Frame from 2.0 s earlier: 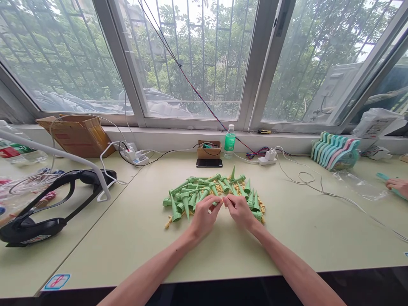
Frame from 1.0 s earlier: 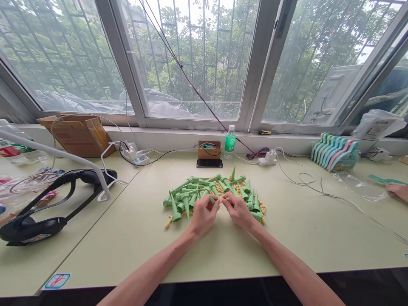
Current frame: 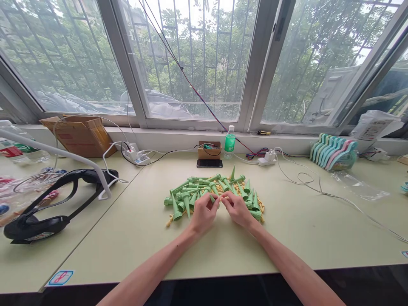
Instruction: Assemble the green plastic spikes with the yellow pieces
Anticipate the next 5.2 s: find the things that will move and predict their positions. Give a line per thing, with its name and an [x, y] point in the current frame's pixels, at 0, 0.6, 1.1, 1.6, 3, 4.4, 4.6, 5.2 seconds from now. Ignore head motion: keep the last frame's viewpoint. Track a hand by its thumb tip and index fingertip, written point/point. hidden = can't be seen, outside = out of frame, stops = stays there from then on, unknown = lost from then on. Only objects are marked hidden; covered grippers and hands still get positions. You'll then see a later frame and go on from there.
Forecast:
left hand: [220, 199]/[220, 202] [221, 200]/[220, 205] [221, 202]/[221, 206] [220, 202]/[222, 205] [220, 200]/[220, 202] [221, 198]/[220, 200] [220, 196]/[219, 197] [219, 193]/[218, 190]

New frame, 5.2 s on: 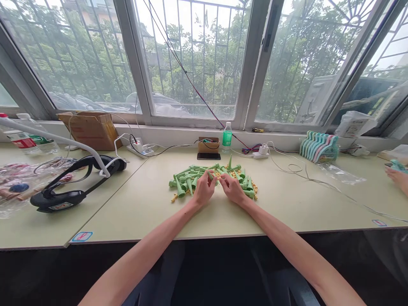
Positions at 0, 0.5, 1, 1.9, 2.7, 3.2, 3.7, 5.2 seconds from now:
green plastic spike: [212, 177] [216, 180] [218, 181] [220, 183] [232, 170] [234, 159] [235, 164] hidden
left hand: [216, 177]/[215, 175] [219, 177]/[216, 185] [217, 175]/[219, 176] [218, 180]/[218, 184] [218, 181]/[219, 186] [219, 184]/[219, 188] [220, 184]/[220, 188] [218, 179]/[219, 178]
right hand: [221, 179]/[218, 180] [216, 187]/[215, 180] [220, 182]/[226, 187] [223, 179]/[226, 183] [231, 168]/[233, 173] [235, 155]/[236, 158] [235, 161]/[237, 161] [227, 159]/[225, 157]

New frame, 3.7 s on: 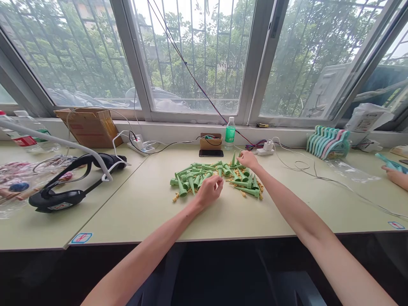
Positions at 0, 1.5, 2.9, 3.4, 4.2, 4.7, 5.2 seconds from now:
green plastic spike: hidden [222, 158] [209, 165] [210, 164] [216, 166] [233, 162] [232, 162]
left hand: [222, 183]/[223, 187] [221, 178]/[222, 176] [218, 173]/[219, 168] [219, 175]/[220, 171] [222, 181]/[226, 175] [234, 181]/[237, 177] [236, 180]/[240, 177]
right hand: [238, 158]/[240, 158] [231, 156]/[228, 154] [220, 168]/[219, 172] [214, 182]/[215, 186] unknown

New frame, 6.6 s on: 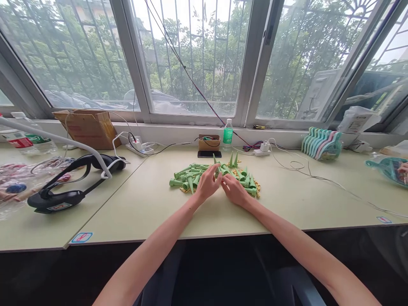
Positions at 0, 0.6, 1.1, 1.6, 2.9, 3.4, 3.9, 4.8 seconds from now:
green plastic spike: [215, 163] [216, 166] [219, 166] [216, 172] [214, 172] [216, 173] stops
left hand: [221, 173]/[222, 166] [221, 174]/[217, 160] [222, 173]/[220, 173] [223, 173]/[217, 177] stops
right hand: [223, 183]/[219, 185] [227, 176]/[224, 176] [230, 173]/[228, 174] [228, 174]/[227, 175] [226, 177]/[224, 178] [225, 178]/[223, 177] [225, 177]/[223, 181] [222, 182]/[221, 180]

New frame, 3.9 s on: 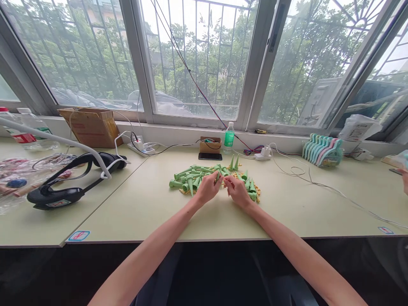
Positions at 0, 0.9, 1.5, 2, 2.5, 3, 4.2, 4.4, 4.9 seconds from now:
right hand: [225, 180]/[223, 184] [222, 185]/[221, 183] [223, 185]/[226, 190] stops

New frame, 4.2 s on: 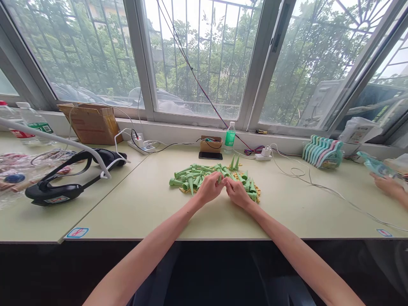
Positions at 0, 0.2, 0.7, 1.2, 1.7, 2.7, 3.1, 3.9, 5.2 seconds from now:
green plastic spike: [220, 180] [220, 180] [219, 180] [220, 181] [220, 181] [224, 178] [223, 178] [224, 180] [228, 191]
left hand: [226, 179]/[223, 184] [226, 179]/[222, 184] [226, 180]/[223, 184] [226, 181]/[223, 185] [226, 181]/[223, 184] [221, 175]/[229, 180] [218, 171]/[224, 176] [224, 175]/[224, 182] [227, 180]/[226, 179]
right hand: [225, 181]/[227, 189] [225, 181]/[227, 190] [225, 181]/[228, 190] [225, 181]/[227, 190] [225, 181]/[228, 190] [228, 177]/[229, 188] stops

